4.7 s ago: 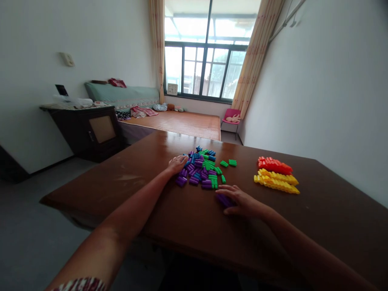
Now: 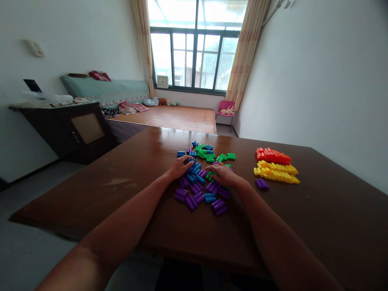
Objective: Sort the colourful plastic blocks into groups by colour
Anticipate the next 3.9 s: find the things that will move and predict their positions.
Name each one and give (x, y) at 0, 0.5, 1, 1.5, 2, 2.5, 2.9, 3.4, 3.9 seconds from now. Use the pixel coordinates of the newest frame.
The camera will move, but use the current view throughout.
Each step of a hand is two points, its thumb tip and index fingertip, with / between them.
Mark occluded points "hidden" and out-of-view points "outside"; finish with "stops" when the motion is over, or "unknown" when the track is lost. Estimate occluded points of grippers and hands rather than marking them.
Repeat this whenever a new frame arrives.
green plastic block: hidden (215, 162) (315, 182) (313, 177) stops
green plastic block: hidden (219, 175) (219, 175) (219, 175) (219, 175) (275, 153) (327, 184) (329, 184) (326, 181)
right hand: (211, 175)/(205, 170) (216, 157)/(217, 156) (327, 181)/(326, 184) (311, 176)/(318, 176) (238, 172)/(234, 164) (275, 159)/(276, 154) (325, 184)/(327, 180) (328, 187)/(327, 179) (334, 179)/(331, 178)

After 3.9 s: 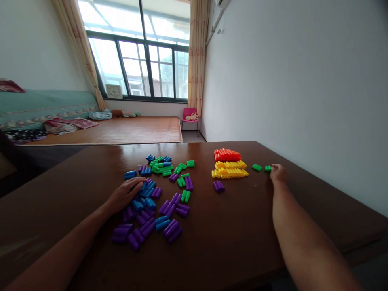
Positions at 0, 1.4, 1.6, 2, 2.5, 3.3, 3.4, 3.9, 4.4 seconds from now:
purple plastic block: (121, 234) (121, 234) (121, 234) (121, 234) (121, 234) (216, 174) (226, 177) (219, 183) (216, 185)
right hand: (272, 166)/(271, 165) (271, 169)/(266, 164) (249, 156)/(246, 151) (174, 207)/(165, 202) (127, 227)/(129, 221) (211, 175)/(217, 172) (222, 178)/(228, 176) (214, 183)/(219, 178) (176, 249)/(172, 236)

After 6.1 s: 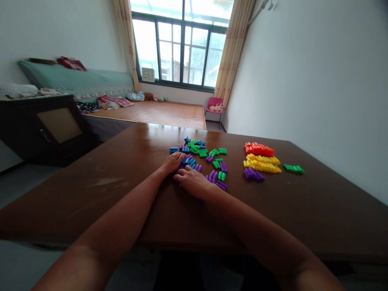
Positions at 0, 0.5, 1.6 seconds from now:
purple plastic block: (219, 170) (259, 163) (260, 177)
right hand: (179, 185)/(173, 181) (257, 165)/(256, 158) (272, 162)/(270, 162)

